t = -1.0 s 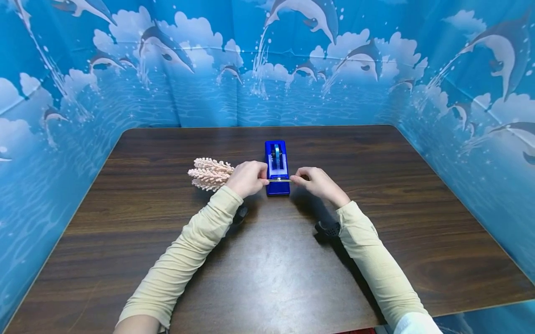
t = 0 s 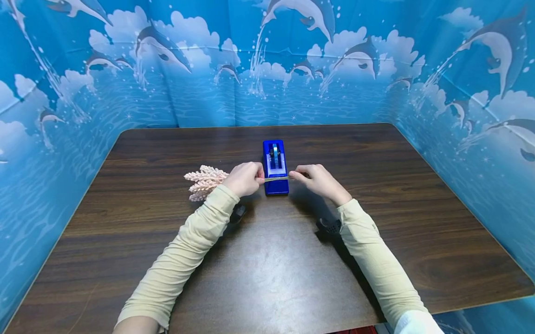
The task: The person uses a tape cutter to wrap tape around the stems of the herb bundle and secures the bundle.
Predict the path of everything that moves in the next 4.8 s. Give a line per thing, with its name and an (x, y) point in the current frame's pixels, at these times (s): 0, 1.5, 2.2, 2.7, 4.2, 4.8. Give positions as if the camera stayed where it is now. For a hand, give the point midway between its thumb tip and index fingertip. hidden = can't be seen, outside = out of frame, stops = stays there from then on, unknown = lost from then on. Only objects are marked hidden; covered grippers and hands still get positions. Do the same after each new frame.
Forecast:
left hand: (255, 180) (262, 178) (261, 179) (262, 180) (267, 185) (260, 183)

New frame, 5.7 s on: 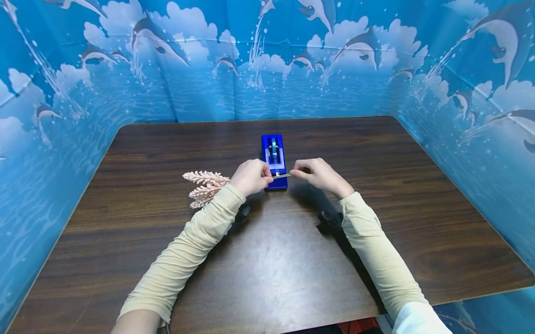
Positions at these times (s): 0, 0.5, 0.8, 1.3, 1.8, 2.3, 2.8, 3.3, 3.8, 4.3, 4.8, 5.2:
pale pink herb bundle: (234, 183) (234, 183) (235, 187) (236, 181) (237, 182) (238, 184) (236, 185) (231, 186) (222, 174) (222, 174) (221, 170) (228, 170)
left hand: (265, 180) (264, 180) (262, 180) (256, 180) (255, 185) (259, 184) (257, 186) (252, 190) (247, 178) (247, 177) (245, 175) (250, 177)
right hand: (288, 175) (288, 175) (289, 175) (288, 177) (285, 182) (284, 181) (284, 183) (283, 187) (273, 169) (272, 171) (271, 170) (266, 175)

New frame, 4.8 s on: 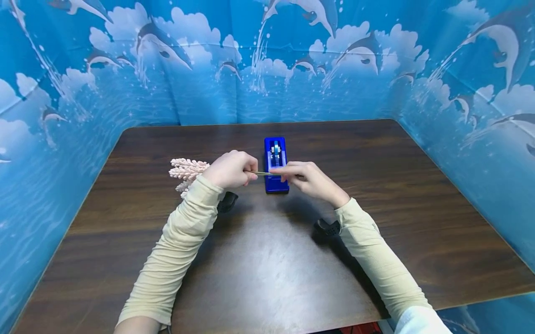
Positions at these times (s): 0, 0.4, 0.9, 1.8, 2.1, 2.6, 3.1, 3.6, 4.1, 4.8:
pale pink herb bundle: (224, 173) (231, 173) (231, 175) (231, 174) (229, 171) (229, 164) (240, 168) (227, 162) (220, 159) (223, 178)
left hand: (247, 178) (253, 180) (254, 181) (255, 181) (251, 180) (246, 179) (239, 173) (223, 163) (218, 164) (218, 182)
right hand: (273, 173) (269, 178) (273, 178) (270, 177) (269, 179) (262, 186) (245, 186) (221, 179) (213, 192) (220, 218)

